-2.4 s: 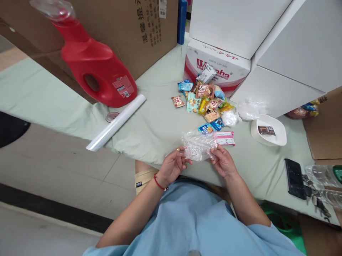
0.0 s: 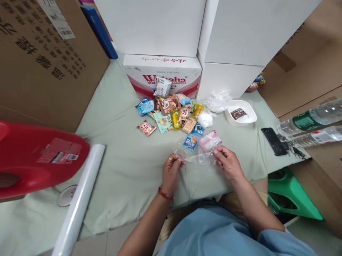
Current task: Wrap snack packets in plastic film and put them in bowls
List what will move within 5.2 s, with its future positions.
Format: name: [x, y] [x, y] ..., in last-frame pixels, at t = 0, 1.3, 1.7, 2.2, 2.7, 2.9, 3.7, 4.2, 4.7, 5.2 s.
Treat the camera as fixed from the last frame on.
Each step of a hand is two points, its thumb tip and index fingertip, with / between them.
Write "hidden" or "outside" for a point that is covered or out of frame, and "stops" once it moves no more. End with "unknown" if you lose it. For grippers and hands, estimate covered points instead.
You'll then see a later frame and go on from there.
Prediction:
clear plastic film sheet: [197, 151] [188, 169] [190, 164] [199, 161] [191, 172] [196, 175] [194, 186] [197, 178] [199, 174] [180, 170]
left hand: [182, 158]/[180, 161] [179, 185]/[175, 186] [171, 165]/[168, 164] [187, 176]/[178, 173] [182, 173]/[180, 172] [181, 171]/[179, 173] [161, 195]/[157, 185] [189, 173]/[182, 167] [190, 173]/[193, 173] [151, 168]/[151, 169]
right hand: [213, 151]/[214, 154] [183, 160]/[177, 162] [180, 174]/[177, 176] [187, 167]/[180, 171] [186, 160]/[178, 149] [184, 157]/[179, 154] [225, 183]/[222, 184] [198, 169]/[197, 169] [217, 172]/[215, 152] [200, 147]/[203, 153]

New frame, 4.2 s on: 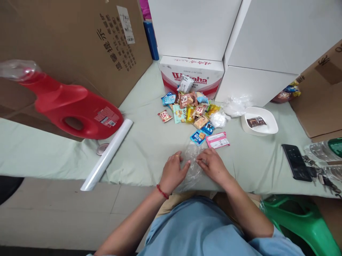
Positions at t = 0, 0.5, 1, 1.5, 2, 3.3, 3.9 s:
clear plastic film sheet: [192, 164] [193, 156] [180, 153] [183, 154] [184, 164] [184, 164] [185, 166]
brown snack packet: [187, 100] [187, 100] [187, 100] [187, 100] [187, 100] [184, 152] [186, 156]
left hand: [188, 161]/[184, 154] [188, 158]/[191, 161] [159, 146]/[159, 148] [173, 158]/[174, 147] [174, 164]/[174, 149] [175, 164]/[175, 148] [156, 186]/[168, 175]
right hand: [197, 160]/[197, 160] [212, 165]/[215, 147] [205, 142]/[207, 149] [207, 143]/[209, 151] [212, 118]/[212, 121] [187, 156]/[183, 156] [211, 190]/[205, 184]

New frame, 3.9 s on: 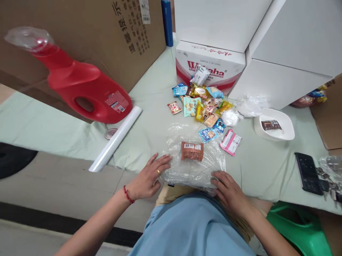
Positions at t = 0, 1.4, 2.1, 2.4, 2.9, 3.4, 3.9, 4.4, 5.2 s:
clear plastic film sheet: [192, 162] [185, 146] [194, 150] [208, 150] [203, 150] [192, 141] [209, 141] [238, 138] [282, 133]
brown snack packet: [192, 151] [191, 150] [189, 149] [194, 148] [195, 148] [191, 141] [207, 141] [236, 138] [282, 133]
left hand: [161, 178]/[173, 168] [187, 157]/[194, 152] [176, 145]/[172, 144] [194, 156]/[196, 154] [192, 165]/[198, 153] [174, 171]/[181, 161] [177, 157]/[180, 154] stops
right hand: [215, 189]/[209, 183] [194, 142]/[192, 142] [190, 161]/[180, 157] [193, 165]/[185, 160] [212, 152]/[208, 150] [173, 155]/[180, 146] [209, 144]/[203, 134] unknown

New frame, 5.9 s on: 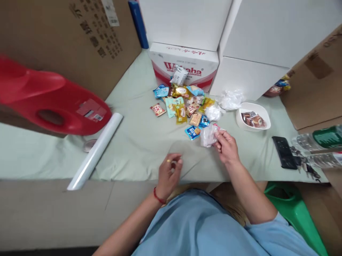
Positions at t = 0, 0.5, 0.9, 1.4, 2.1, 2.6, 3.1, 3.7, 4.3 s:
clear plastic film sheet: [209, 135] [196, 141] [194, 145] [185, 153] [187, 160] [187, 155] [192, 158] [188, 152] [179, 163]
left hand: [181, 161]/[181, 157] [187, 149]/[185, 151] [187, 152]/[186, 153] [173, 152]/[172, 158] [181, 157]/[175, 166] [176, 156]/[169, 160] [183, 161]/[177, 162] [159, 153]/[159, 157] [148, 151]/[149, 154]

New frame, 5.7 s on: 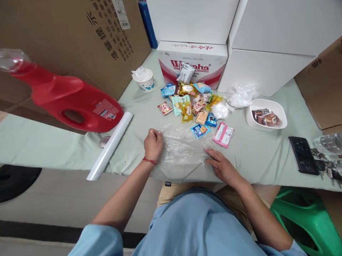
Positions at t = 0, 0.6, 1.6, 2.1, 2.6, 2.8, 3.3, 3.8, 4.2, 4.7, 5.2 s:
clear plastic film sheet: [184, 149] [196, 151] [188, 156] [188, 156] [188, 156] [188, 156] [188, 156] [192, 160] [189, 148] [187, 147] [185, 148]
light blue snack packet: [202, 87] [202, 87] [212, 83] [205, 139] [192, 149] [193, 149] [188, 154] stops
left hand: [160, 133]/[160, 135] [178, 164]/[180, 147] [175, 171]/[176, 149] [172, 178]/[176, 151] [169, 178]/[173, 151] [170, 178]/[173, 151] [169, 178]/[172, 150] [166, 178]/[176, 173] [166, 151]/[167, 153] [161, 161]/[167, 150] [186, 160]/[192, 154]
right hand: [213, 164]/[203, 163] [226, 174]/[216, 176] [217, 87]/[218, 86] [207, 142]/[211, 142] [197, 152]/[200, 149] [198, 155]/[198, 142] [194, 160]/[187, 147] [217, 181]/[210, 175] [213, 149]/[211, 151] [193, 133]/[191, 130] [188, 140]/[188, 141]

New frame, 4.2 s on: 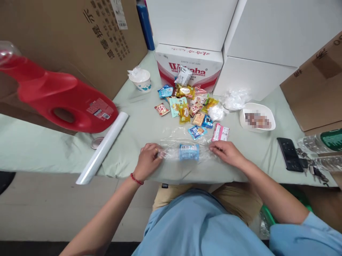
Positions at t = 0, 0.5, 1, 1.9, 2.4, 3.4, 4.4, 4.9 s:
clear plastic film sheet: [187, 149] [185, 147] [183, 149] [198, 147] [194, 151] [189, 144] [253, 111] [255, 110]
light blue snack packet: [189, 151] [189, 151] [188, 152] [187, 148] [188, 149] [189, 144] [253, 111] [255, 110]
left hand: [164, 152]/[165, 154] [160, 161]/[166, 151] [184, 161]/[190, 155] [188, 153]/[189, 152] [191, 163]/[197, 152] [162, 165]/[167, 164] [185, 174]/[193, 173] unknown
right hand: [211, 149]/[208, 152] [191, 134]/[189, 131] [186, 140]/[186, 142] [190, 162]/[183, 160] [208, 150]/[208, 149] [179, 156]/[178, 152] [260, 113]/[259, 112] [233, 114]/[231, 109]

